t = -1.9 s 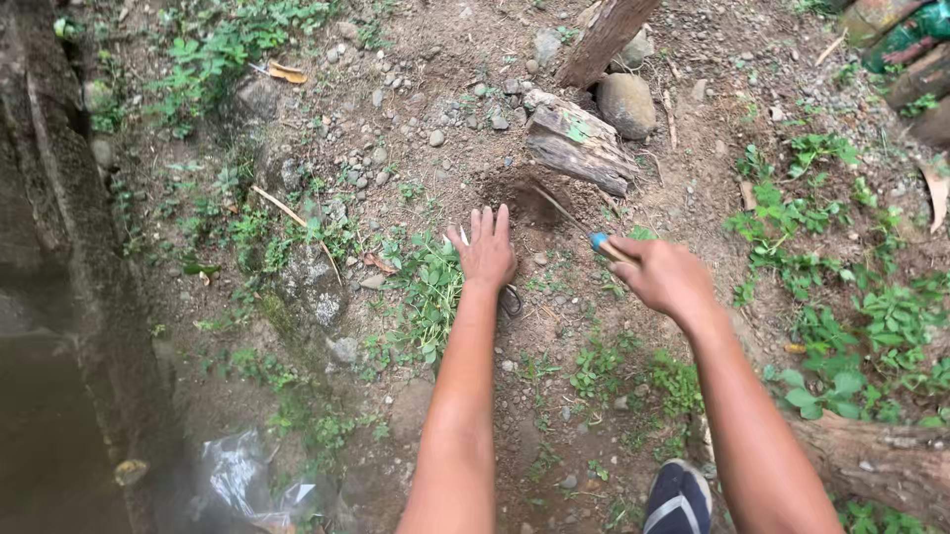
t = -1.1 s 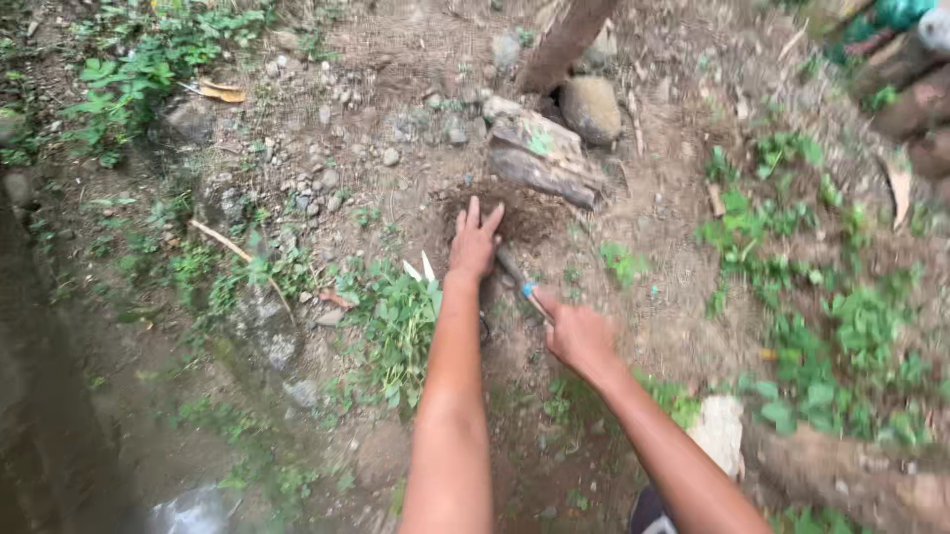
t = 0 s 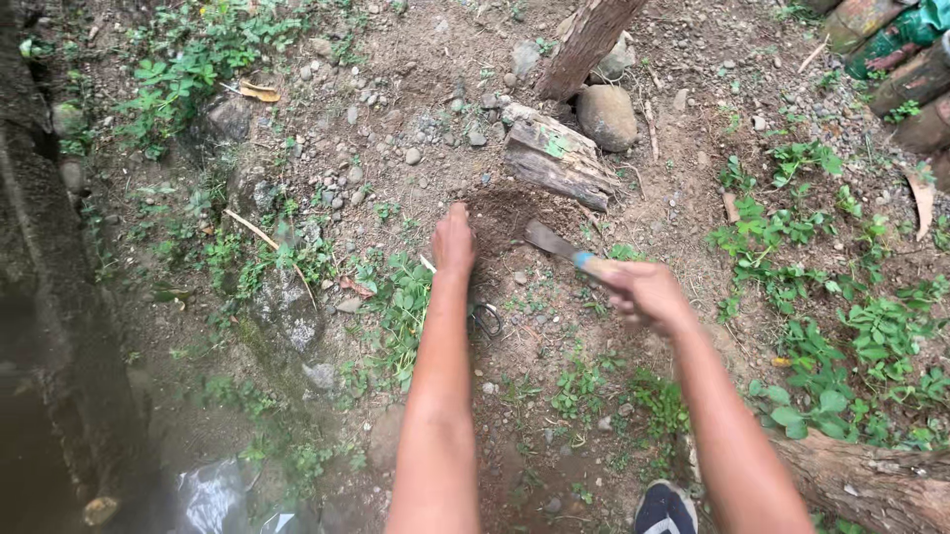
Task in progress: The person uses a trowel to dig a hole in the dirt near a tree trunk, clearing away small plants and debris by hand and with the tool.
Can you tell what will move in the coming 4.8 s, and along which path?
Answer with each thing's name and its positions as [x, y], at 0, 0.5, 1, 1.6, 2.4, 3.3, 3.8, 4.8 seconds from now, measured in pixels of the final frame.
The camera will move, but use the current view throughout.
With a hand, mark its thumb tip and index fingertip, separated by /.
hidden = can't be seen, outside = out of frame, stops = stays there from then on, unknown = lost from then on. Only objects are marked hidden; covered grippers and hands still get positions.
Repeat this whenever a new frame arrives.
metal trowel with wooden handle and blue band: [576, 257] [566, 269] [535, 275] [514, 279] [574, 275] [613, 383] [578, 400] [585, 348]
left hand: [462, 225]/[461, 211] [468, 224]/[469, 214] [492, 270]/[479, 211] [466, 241]/[474, 223] [509, 266]/[513, 263] [516, 295]/[541, 274] [525, 302]/[521, 301] [559, 275]/[558, 259]
right hand: [606, 279]/[596, 266] [595, 297]/[589, 278] [563, 309]/[548, 280] [540, 325]/[531, 296] [608, 311]/[596, 279] [640, 437]/[628, 401] [593, 456]/[585, 423] [598, 394]/[595, 369]

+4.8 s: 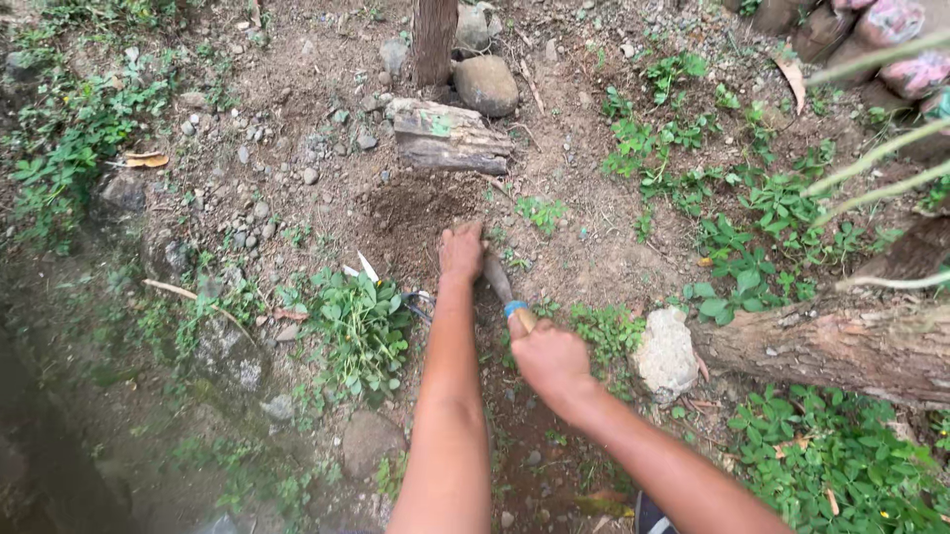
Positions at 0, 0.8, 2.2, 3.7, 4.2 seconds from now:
metal trowel with wooden handle and blue band: [509, 300] [556, 286] [512, 282] [515, 226] [571, 257]
left hand: [485, 244]/[480, 230] [481, 228]/[474, 229] [485, 218]/[491, 211] [492, 184]/[492, 188] [510, 207]/[508, 212]
right hand: [531, 336]/[524, 315] [586, 318]/[596, 313] [525, 307]/[528, 295] [537, 260]/[528, 229] [597, 293]/[590, 262]

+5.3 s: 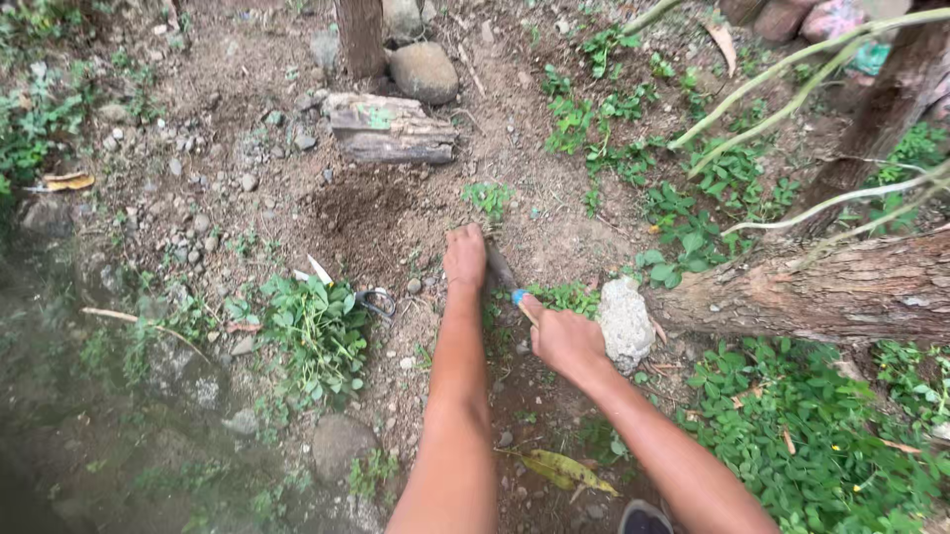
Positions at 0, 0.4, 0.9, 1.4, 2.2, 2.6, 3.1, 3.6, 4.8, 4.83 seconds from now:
metal trowel with wooden handle and blue band: [515, 291] [526, 310] [523, 299] [495, 301] [515, 289] [515, 332] [509, 334] [542, 321] [607, 306] [605, 305]
left hand: [475, 240]/[475, 237] [465, 241]/[457, 234] [420, 251]/[407, 245] [442, 232]/[447, 227] [426, 259]/[417, 254] [420, 281]/[421, 271] [444, 283]/[445, 259] [453, 263]/[453, 257] [544, 234]/[540, 225] [546, 233]/[540, 224]
right hand: [545, 326]/[532, 301] [565, 339]/[538, 310] [550, 334]/[539, 306] [521, 328]/[516, 312] [551, 324]/[537, 295] [553, 350]/[535, 339] [533, 356]/[534, 348] [581, 356]/[563, 328] [634, 344]/[631, 331] [630, 342]/[628, 331]

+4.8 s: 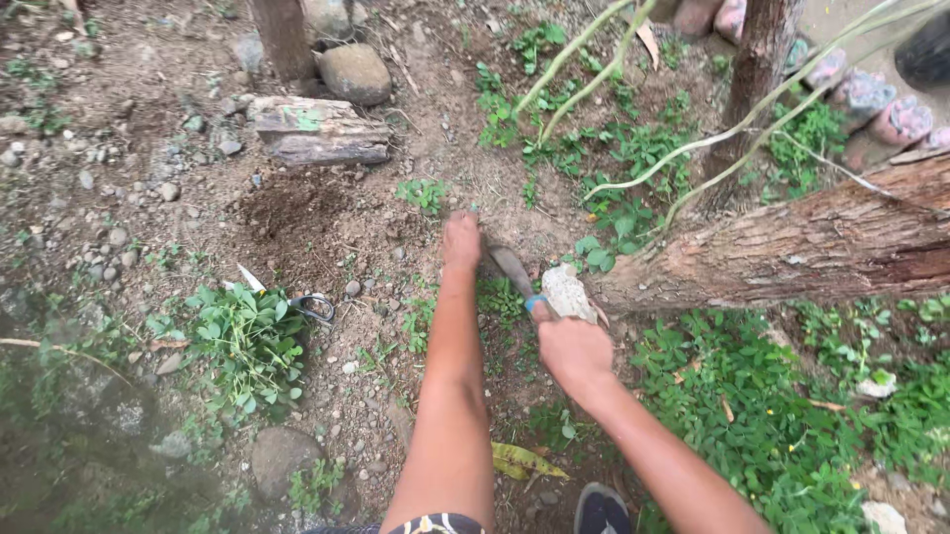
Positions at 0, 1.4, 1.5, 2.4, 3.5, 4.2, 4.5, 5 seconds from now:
metal trowel with wooden handle and blue band: [528, 295] [513, 279] [516, 272] [517, 281] [521, 299] [518, 293] [499, 297] [516, 299]
left hand: [477, 230]/[471, 221] [450, 250]/[445, 239] [441, 251]/[437, 243] [460, 292]/[462, 287] [445, 284]/[446, 250] stops
right hand: [552, 330]/[552, 319] [522, 315]/[528, 314] [531, 309]/[529, 292] [534, 315]/[527, 284] [550, 330]/[536, 309] [549, 322]/[544, 312] [519, 334]/[513, 314] [546, 331]/[530, 309]

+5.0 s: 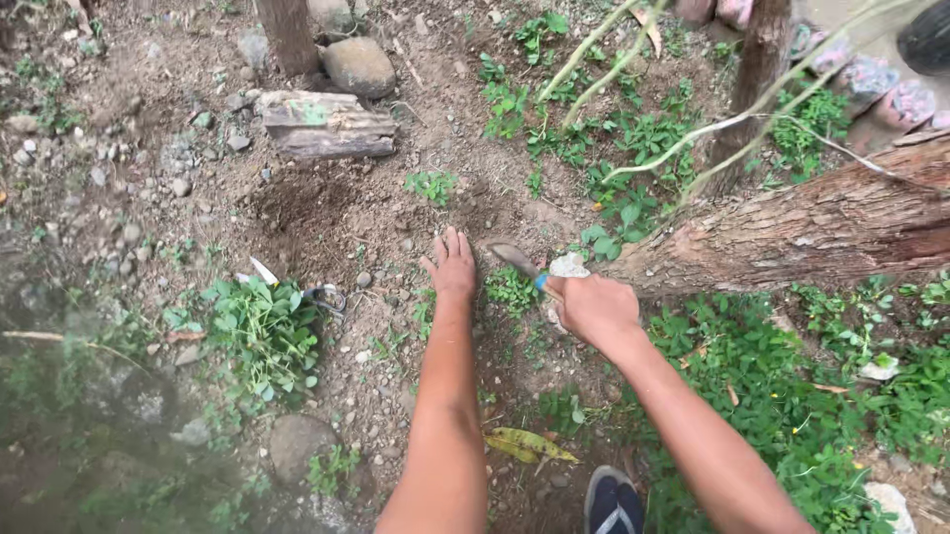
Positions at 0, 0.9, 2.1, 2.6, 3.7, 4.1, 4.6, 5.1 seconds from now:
metal trowel with wooden handle and blue band: [536, 276] [549, 268] [515, 281] [537, 262] [515, 274] [554, 266] [522, 266] [522, 276]
left hand: [463, 263]/[459, 234] [467, 261]/[463, 235] [473, 269]/[472, 243] [472, 262]/[472, 237] [469, 268]/[466, 239] [467, 271]/[467, 244] [471, 264]/[469, 242] [469, 288]/[462, 252]
right hand: [566, 306]/[549, 286] [583, 291]/[572, 280] [531, 307]/[528, 292] [558, 284]/[558, 279] [529, 309]/[536, 304] [581, 297]/[578, 283] [541, 308]/[545, 307] [538, 302]/[534, 286]

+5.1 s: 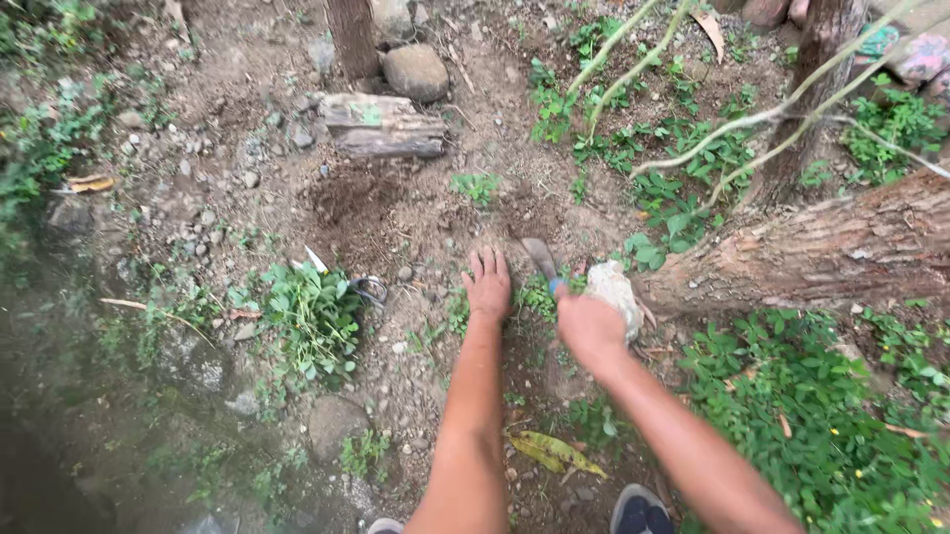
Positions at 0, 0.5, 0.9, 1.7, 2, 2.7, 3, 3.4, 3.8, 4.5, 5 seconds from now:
metal trowel with wooden handle and blue band: [554, 279] [568, 269] [542, 283] [564, 273] [563, 278] [553, 289] [519, 289] [494, 268] [496, 272] [482, 272] [481, 267]
left hand: [500, 291]/[496, 255] [499, 277]/[492, 250] [494, 275]/[490, 250] [493, 263]/[495, 264] [504, 249]/[505, 226] [500, 273]/[499, 271] [467, 278]/[462, 277] [443, 230]/[446, 224] [448, 222]/[447, 219] [416, 256]/[413, 257] [427, 269]/[425, 265]
right hand: [568, 306]/[566, 290] [585, 296]/[580, 277] [555, 318]/[570, 316] [577, 299]/[576, 275] [578, 310]/[575, 284] [587, 316]/[568, 289] [552, 316]/[536, 300] [526, 299]/[507, 280] [522, 299]/[510, 279] [510, 305]/[507, 300] [513, 293]/[500, 271]

